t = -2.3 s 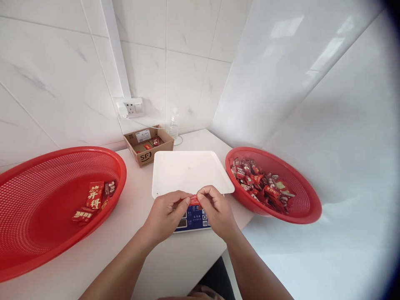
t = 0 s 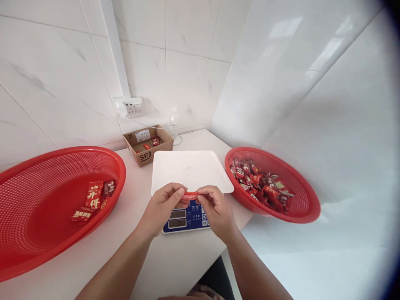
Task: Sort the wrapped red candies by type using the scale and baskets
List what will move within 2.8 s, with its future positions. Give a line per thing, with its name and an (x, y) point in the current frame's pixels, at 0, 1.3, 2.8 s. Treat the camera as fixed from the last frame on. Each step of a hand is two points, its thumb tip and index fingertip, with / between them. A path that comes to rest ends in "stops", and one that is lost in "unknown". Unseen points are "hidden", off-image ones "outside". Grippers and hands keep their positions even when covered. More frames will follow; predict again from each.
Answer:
small red wrapped candy: (191, 196) (193, 197) (181, 166)
left hand: (185, 188)/(188, 192) (189, 199)/(189, 193) (172, 184)/(170, 177)
right hand: (199, 195)/(197, 193) (198, 193)/(197, 198) (186, 168)/(181, 166)

